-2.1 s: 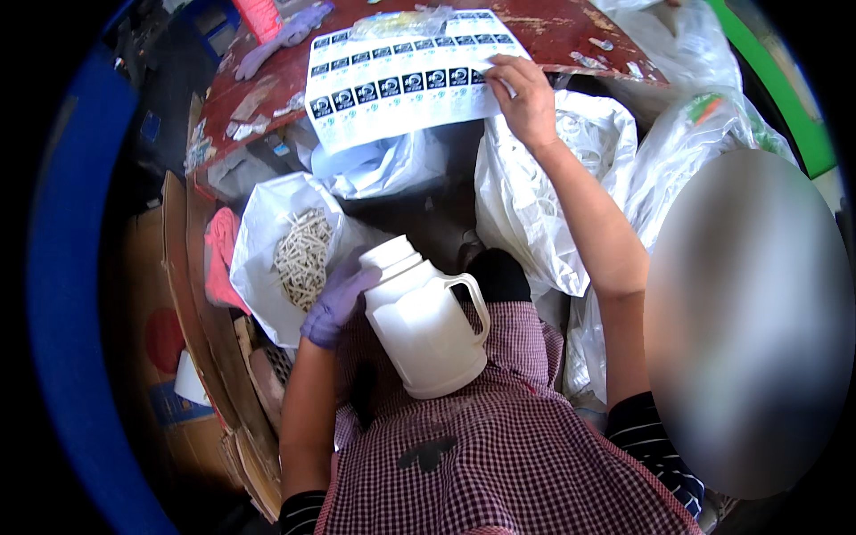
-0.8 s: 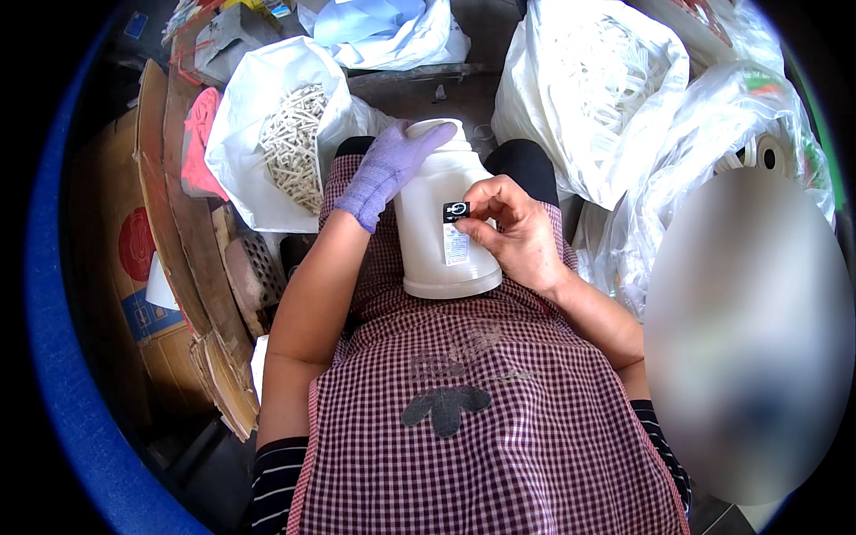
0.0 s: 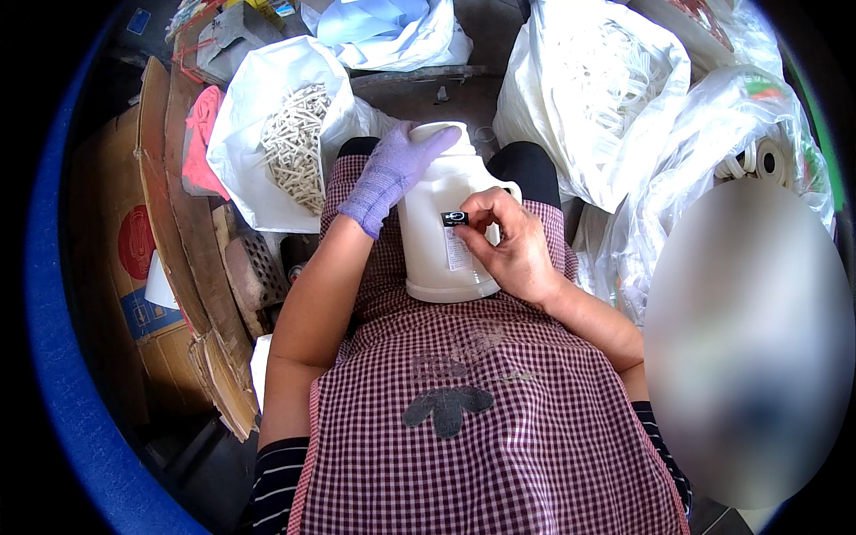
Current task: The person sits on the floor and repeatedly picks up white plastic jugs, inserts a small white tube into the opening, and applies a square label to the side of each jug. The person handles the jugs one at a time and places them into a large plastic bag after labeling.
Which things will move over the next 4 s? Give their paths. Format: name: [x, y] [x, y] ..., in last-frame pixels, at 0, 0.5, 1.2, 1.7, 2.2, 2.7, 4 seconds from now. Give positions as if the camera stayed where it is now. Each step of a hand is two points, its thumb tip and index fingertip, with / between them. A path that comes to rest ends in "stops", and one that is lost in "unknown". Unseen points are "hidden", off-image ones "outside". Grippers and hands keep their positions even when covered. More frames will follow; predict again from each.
white plastic jug: [445, 218] [448, 221] [446, 222] [602, 26] outside hidden hidden
black and white label: [455, 234] [458, 235] [452, 238] [590, 15] outside hidden hidden
large clear bag of round bases: [709, 163] [709, 163] [709, 163] [709, 163] [709, 163] [769, 215] [748, 239]
left hand: [457, 132]/[425, 134] [457, 137]/[427, 137] [455, 140]/[421, 131] [397, 61]/[400, 44] [376, 177]/[373, 161] [376, 175]/[373, 161] [574, 291]/[599, 256]
right hand: [462, 233]/[469, 213] [458, 229]/[462, 196] [495, 230]/[518, 154] [690, 87]/[676, 87] outside [742, 132]/[750, 124] [806, 299]/[819, 293]

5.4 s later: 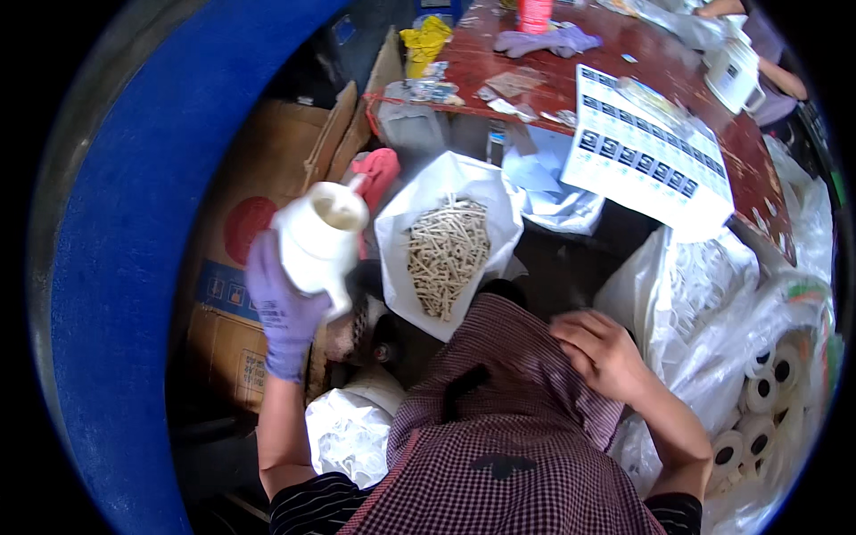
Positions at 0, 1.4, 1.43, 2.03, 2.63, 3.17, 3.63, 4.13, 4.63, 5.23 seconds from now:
white plastic jug: [321, 243] [573, 412] [571, 412] [481, 265] [541, 299] [544, 326] [548, 333] [560, 323] [528, 348] [533, 325]
round white base with black center: hidden hidden hidden hidden hidden hidden hidden hidden [696, 472] [728, 400]
left hand: [330, 289]/[276, 230] [561, 441]/[607, 308] [560, 446]/[603, 312] [477, 302]/[440, 193] [553, 332]/[526, 237] [567, 360]/[572, 296] [577, 367]/[584, 314] [545, 319]/[529, 238] [499, 303]/[502, 279] [504, 346]/[492, 305]
right hand: [571, 349]/[563, 331] [557, 426]/[572, 402] [551, 430]/[569, 406] [606, 336]/[598, 320] [689, 320]/[690, 317] [568, 359]/[561, 344] [571, 365]/[567, 356] [631, 379]/[640, 358] [722, 457]/[723, 454] [747, 405]/[753, 396]

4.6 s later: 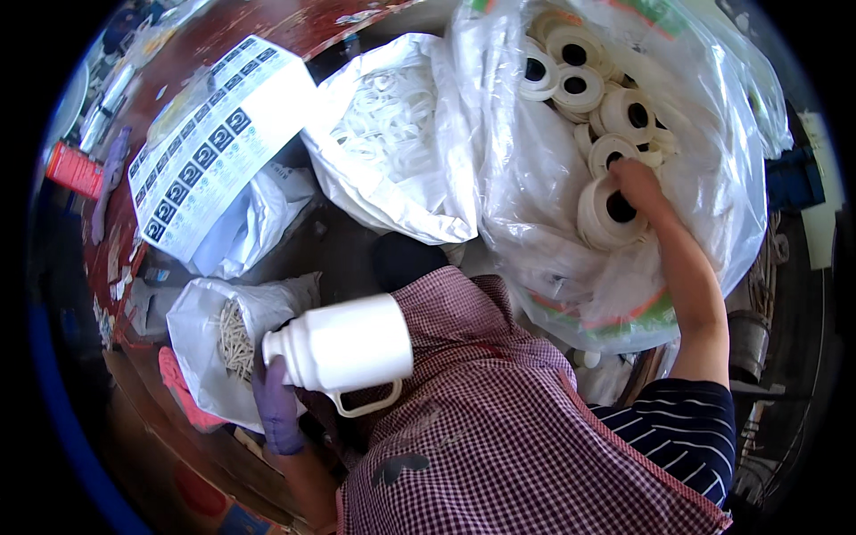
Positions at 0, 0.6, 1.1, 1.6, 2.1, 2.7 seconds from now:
white plastic jug: [342, 346] [311, 341] [301, 335] [309, 349] [300, 337] [339, 341]
round white base with black center: [614, 210] [550, 143] [464, 310] [309, 296] [316, 235] [339, 309]
left hand: [279, 361]/[271, 339] [316, 379]/[278, 369] [319, 376]/[280, 365] [330, 383]/[295, 365] [334, 413]/[245, 415] [344, 365]/[321, 338]
right hand: [618, 173]/[616, 171] [573, 122]/[568, 110] [482, 303]/[452, 278] [344, 337]/[310, 287] [317, 205]/[314, 230] [398, 372]/[354, 344]

